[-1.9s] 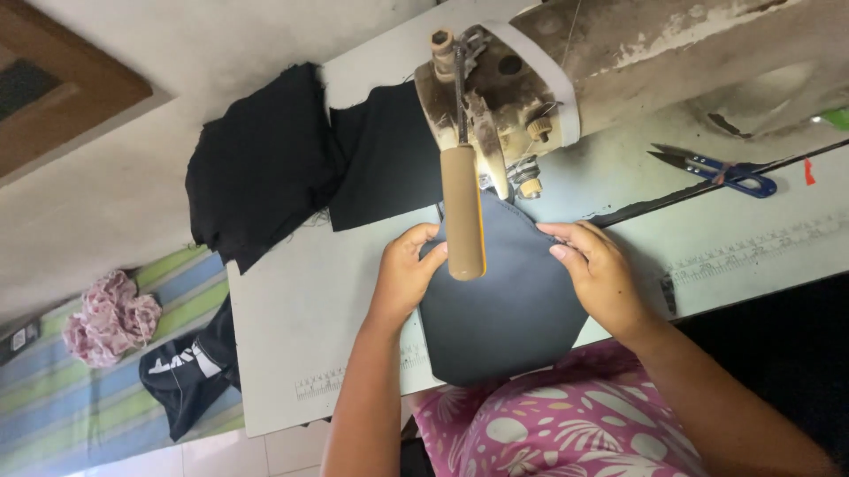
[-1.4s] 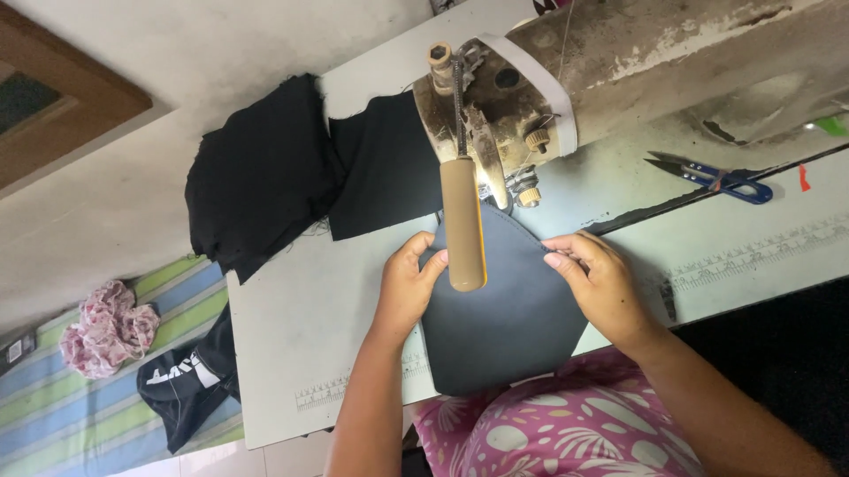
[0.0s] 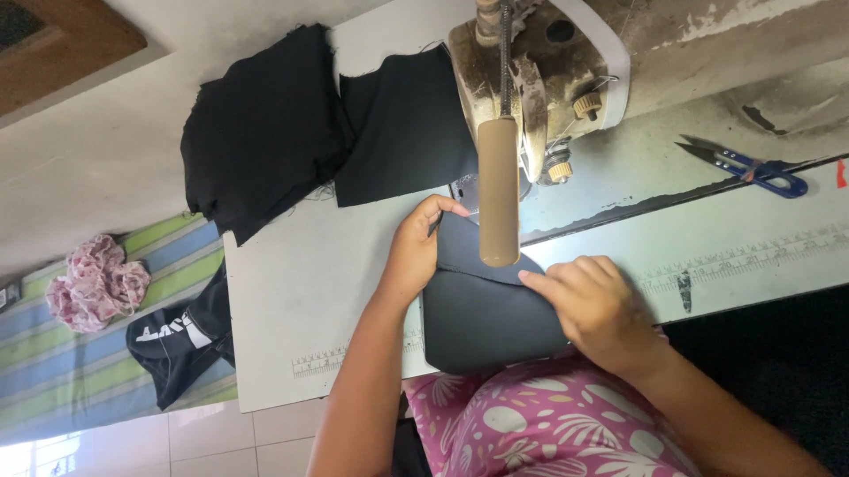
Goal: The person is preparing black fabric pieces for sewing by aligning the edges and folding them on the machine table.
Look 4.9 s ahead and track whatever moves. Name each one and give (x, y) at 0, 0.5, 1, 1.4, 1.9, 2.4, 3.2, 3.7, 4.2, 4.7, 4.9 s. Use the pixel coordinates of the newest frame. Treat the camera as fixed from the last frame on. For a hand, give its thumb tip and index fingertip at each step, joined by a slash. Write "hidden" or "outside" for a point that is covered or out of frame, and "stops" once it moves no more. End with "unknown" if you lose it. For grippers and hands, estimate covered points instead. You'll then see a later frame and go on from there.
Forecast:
black fabric piece: (488, 302) (489, 300) (484, 308) (483, 307) (486, 308) (517, 305) (482, 328) (485, 331) (458, 318) (453, 305) (453, 301)
left hand: (451, 216)/(463, 211) (505, 297)/(497, 255) (494, 222)/(484, 200) (488, 220)/(481, 197) (478, 220)/(477, 214) (476, 230)/(472, 224) (491, 232)/(492, 219) (489, 236)/(493, 238) (504, 262)/(505, 225) (498, 239)/(495, 200) (496, 251)/(503, 221)
right hand: (543, 284)/(526, 272) (548, 302)/(544, 269) (545, 307)/(524, 272) (542, 305)/(521, 278) (561, 286)/(535, 266) (568, 252)/(537, 236) (540, 320)/(523, 282) (545, 326)/(528, 291) (536, 311)/(519, 275) (529, 287)/(515, 261) (529, 293)/(514, 261)

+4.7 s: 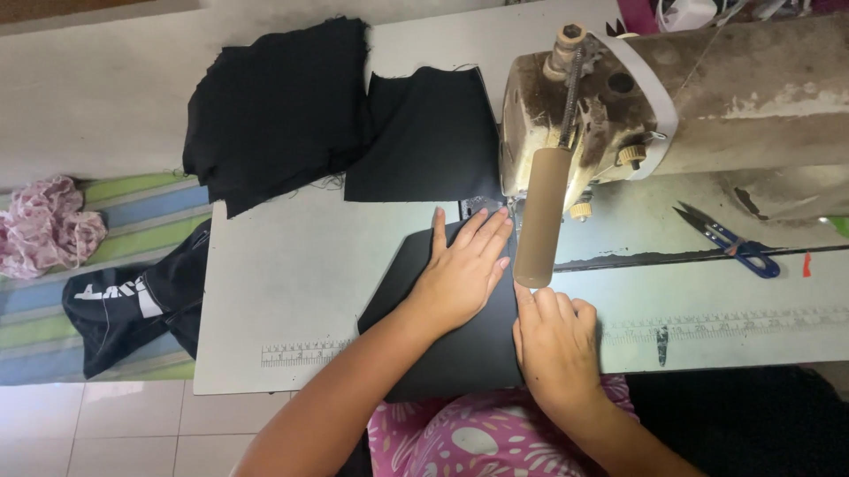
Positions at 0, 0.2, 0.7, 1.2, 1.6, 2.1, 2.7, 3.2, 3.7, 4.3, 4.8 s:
black fabric piece: (448, 318) (450, 313) (444, 291) (445, 247) (440, 213) (435, 170) (431, 233) (508, 444) (505, 429) stops
black fabric piece: (427, 139) (427, 139) (427, 139) (427, 139) (427, 139) (427, 139) (458, 176) (437, 284) (427, 287) (448, 300) (445, 289)
left hand: (505, 261)/(509, 223) (501, 272)/(513, 245) (500, 268)/(509, 235) (495, 224)/(502, 194) (492, 189)/(497, 163) (482, 144)/(478, 124) (392, 272)/(417, 257) (509, 269)/(517, 232) (507, 296)/(509, 250) (522, 286)/(526, 241) (514, 287)/(521, 249)
right hand: (525, 314)/(516, 286) (524, 319)/(515, 286) (529, 321)/(516, 283) (527, 297)/(519, 261) (512, 268)/(537, 261) (538, 280)/(524, 241) (562, 288)/(547, 267) (548, 349)/(523, 342) (542, 381)/(516, 368) (577, 386)/(536, 370) (573, 370)/(535, 358)

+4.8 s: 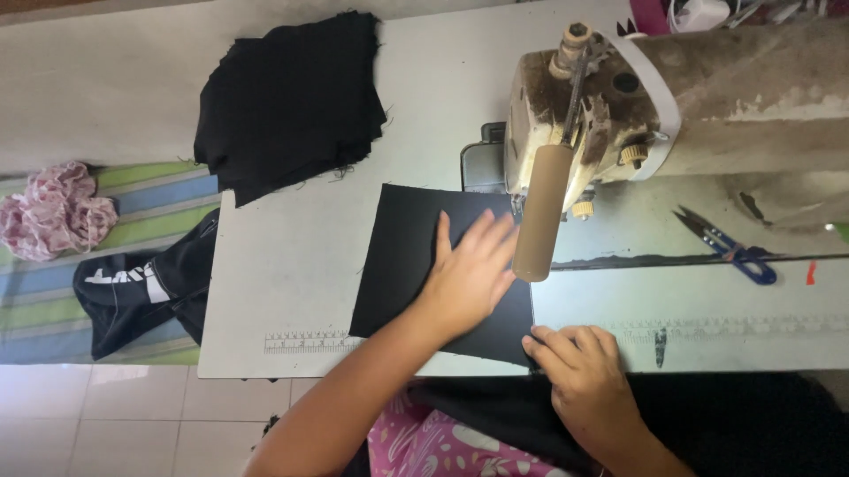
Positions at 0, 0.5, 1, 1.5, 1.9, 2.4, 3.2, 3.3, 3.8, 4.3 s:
black fabric piece: (497, 417) (509, 405) (517, 360) (507, 330) (473, 327) (455, 319) (450, 312) (447, 309) (441, 287) (438, 244)
black fabric piece: (442, 274) (422, 238) (416, 194) (426, 155) (428, 133) stops
left hand: (511, 275)/(519, 238) (503, 284)/(510, 244) (499, 229)/(505, 196) (503, 191)/(503, 168) (526, 297)/(528, 252) (509, 273)/(516, 230) (512, 258)/(522, 225) (511, 256)/(521, 223) (509, 311)/(516, 264) (503, 257)/(504, 214)
right hand: (565, 357)/(529, 344) (570, 345)/(524, 317) (555, 303)/(517, 272) (534, 266)/(518, 235) (541, 315)/(530, 289) (527, 322)/(522, 295) (525, 319)/(523, 292) (524, 318)/(522, 291) (570, 351)/(526, 317) (568, 324)/(523, 283)

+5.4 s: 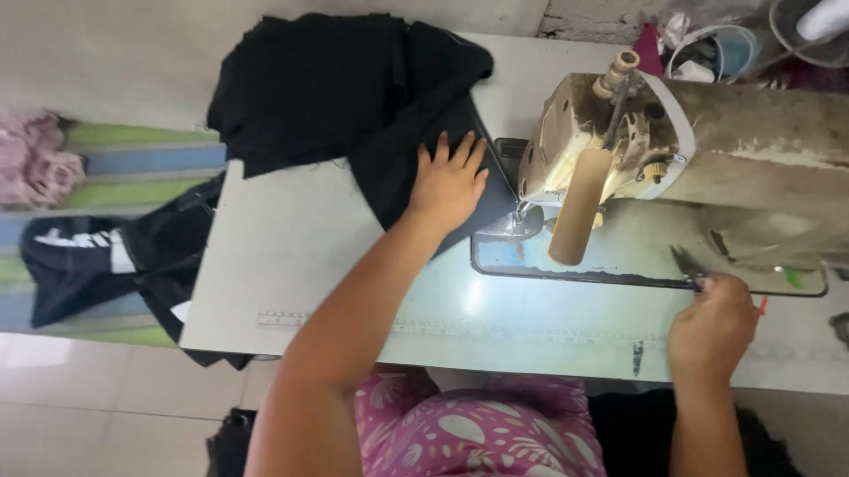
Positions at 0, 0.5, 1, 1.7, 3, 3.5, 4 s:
black fabric piece: (427, 172) (427, 273) (378, 337) (400, 345) outside hidden hidden
black fabric piece: (440, 64) (431, 125) (438, 179) (440, 220) (440, 220) hidden hidden
blue thread snips: (694, 276) (530, 256) (559, 279) (484, 312) hidden (701, 275) (701, 275)
left hand: (487, 174)/(482, 145) (468, 226)/(425, 213) (434, 357)/(445, 343) (467, 355)/(456, 305) outside (320, 109)/(329, 89) (370, 132)/(371, 134)
right hand: (709, 283)/(704, 288) (523, 268)/(544, 284) (558, 289)/(565, 288) (487, 320)/(495, 312) unknown

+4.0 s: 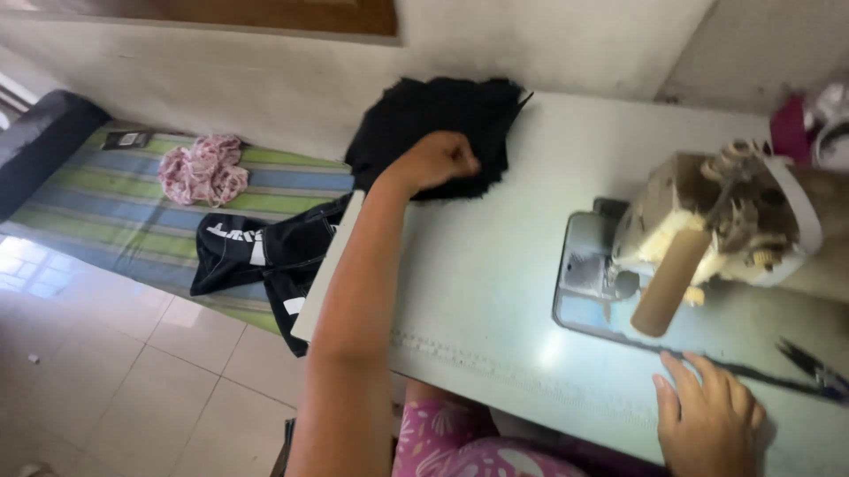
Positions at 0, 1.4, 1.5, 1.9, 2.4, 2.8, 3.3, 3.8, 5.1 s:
black fabric piece: (444, 136) (516, 329) (518, 325) (513, 322) (519, 340) (518, 321) (514, 312) (520, 285) (535, 201)
left hand: (473, 178)/(473, 180) (596, 298)/(593, 274) (597, 300)/(592, 268) (593, 295)/(588, 270) (574, 340)/(594, 304) (584, 319)/(596, 287) (573, 362)/(592, 329) (582, 332)/(594, 299) (590, 230)/(598, 210)
right hand: (660, 383)/(666, 358) (581, 365)/(589, 363) (582, 371)/(583, 357) (583, 383)/(581, 375) (589, 395)/(587, 365) (595, 376)/(588, 363) (586, 396)/(588, 351) (590, 389)/(592, 347) (608, 323)/(601, 290)

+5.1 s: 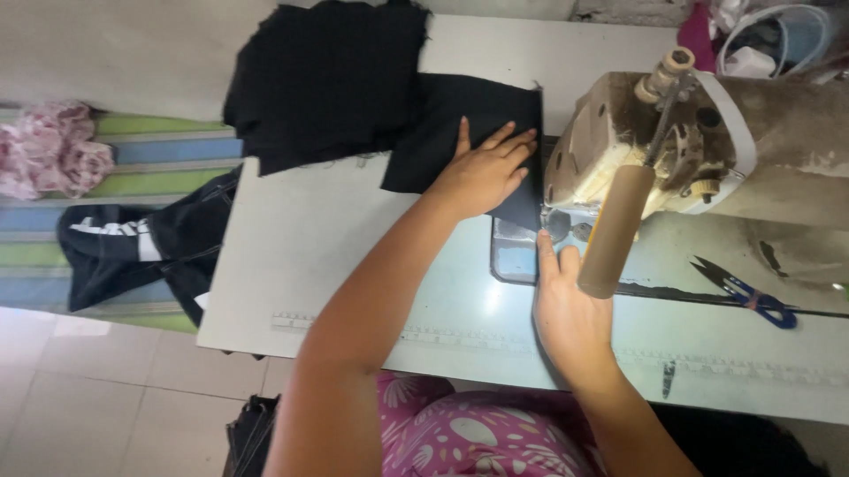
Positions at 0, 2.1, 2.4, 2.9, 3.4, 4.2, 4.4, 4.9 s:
black fabric piece: hidden (364, 85) (476, 307) (487, 324) (484, 326) (474, 328) (464, 328) (464, 323)
left hand: (527, 171)/(533, 148) (388, 114)/(381, 119) (502, 344)/(514, 293) (522, 346)/(516, 311) (528, 256)/(521, 237) (530, 255)/(526, 233) (530, 303)/(537, 269) (531, 298)/(548, 253)

